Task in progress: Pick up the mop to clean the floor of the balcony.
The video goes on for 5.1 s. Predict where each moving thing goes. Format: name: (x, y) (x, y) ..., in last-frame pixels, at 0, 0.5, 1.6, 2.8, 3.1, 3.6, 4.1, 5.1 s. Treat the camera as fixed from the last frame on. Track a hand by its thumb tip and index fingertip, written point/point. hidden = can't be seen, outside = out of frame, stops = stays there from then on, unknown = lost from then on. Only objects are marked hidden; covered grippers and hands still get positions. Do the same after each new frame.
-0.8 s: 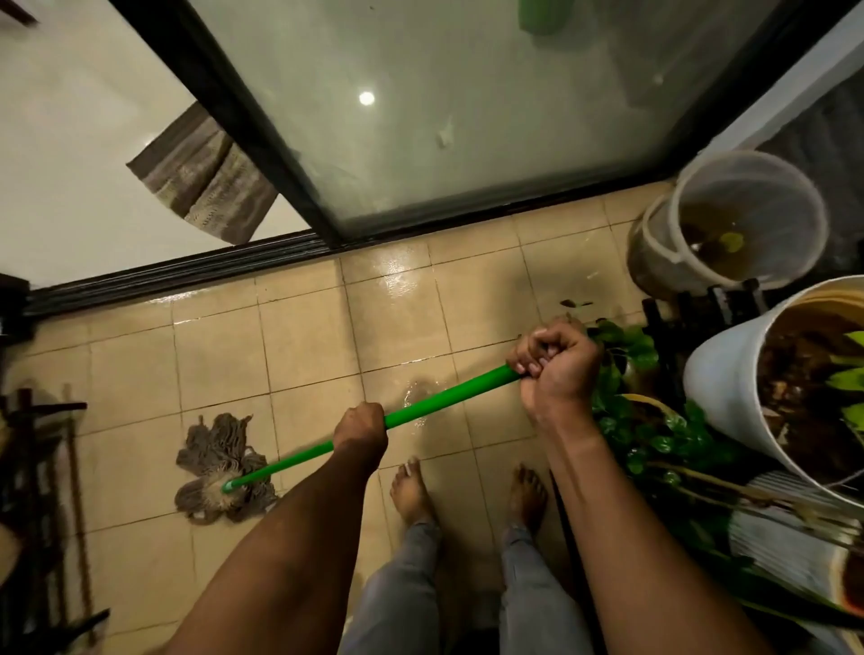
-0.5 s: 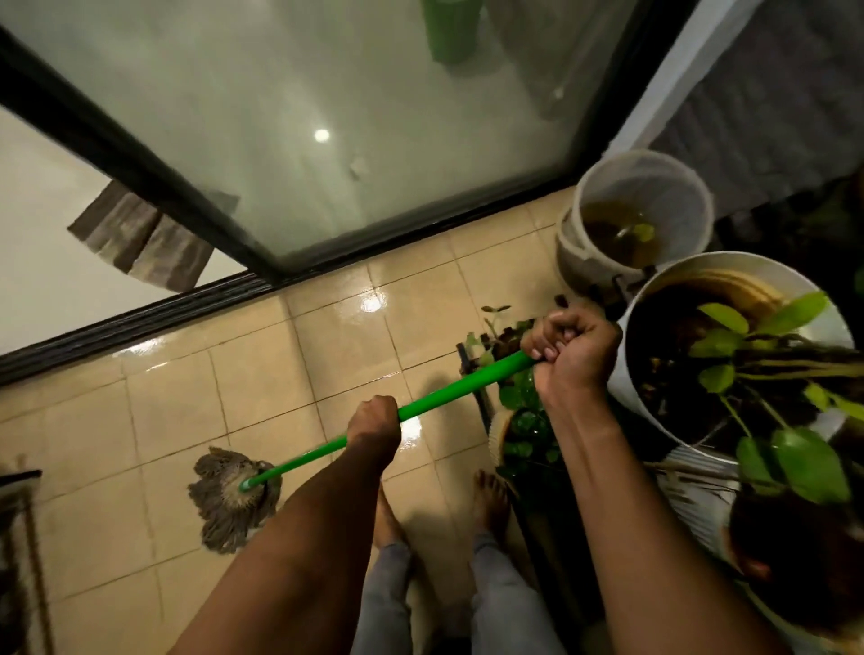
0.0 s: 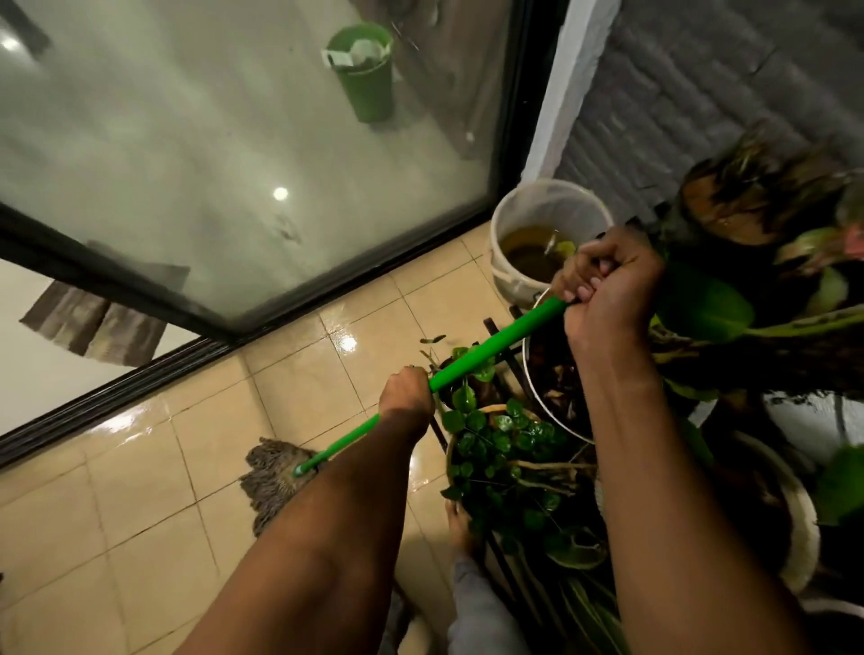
green-handled string mop: (378, 421) (313, 444) (278, 372) (474, 180) (486, 155) (511, 133) (561, 111) (568, 86)
left hand: (426, 390)/(425, 390) (379, 405)/(380, 404) (299, 389)/(300, 394) (464, 224)/(455, 226) (477, 210)/(468, 210) (504, 201)/(495, 197) (552, 194)/(552, 192) (556, 192)/(550, 192)
right hand: (580, 249)/(611, 270) (493, 279)/(522, 299) (332, 239)/(349, 249) outside/(636, 18) outside outside outside outside

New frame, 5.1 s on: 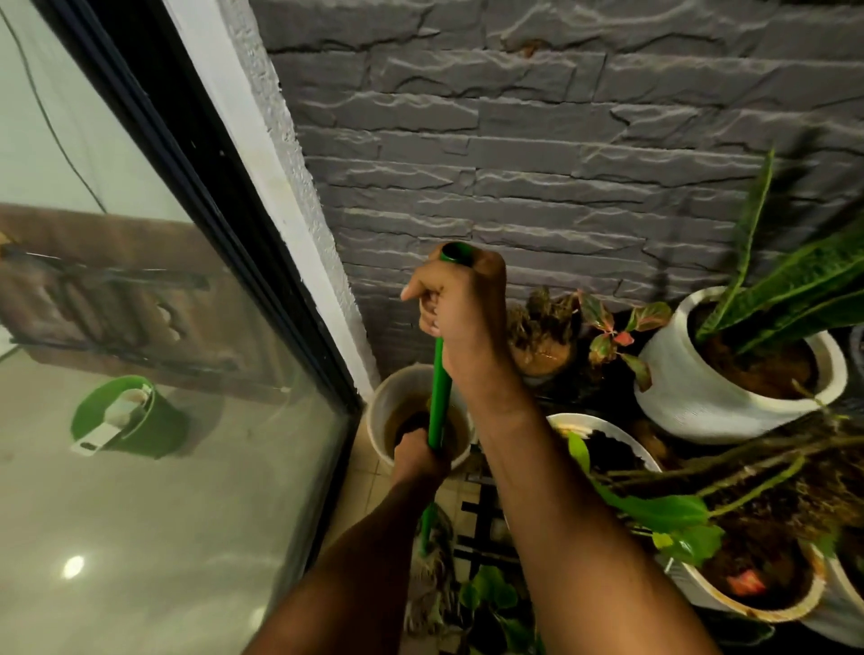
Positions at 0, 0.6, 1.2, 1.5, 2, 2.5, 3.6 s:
green-handled string mop: (436, 435) (314, 363) (311, 308) (306, 295) (314, 282) (309, 252) (303, 209)
left hand: (455, 455)/(446, 453) (349, 390)/(344, 391) (348, 343)/(342, 343) (345, 328)/(333, 329) (339, 301)/(332, 307) (328, 274)/(323, 283) (304, 214)/(308, 240)
right hand: (405, 289)/(425, 300) (262, 225)/(281, 234) (266, 153)/(277, 160) (274, 128)/(275, 137) (296, 159)/(307, 165) (297, 159)/(296, 159) (316, 171)/(328, 152)

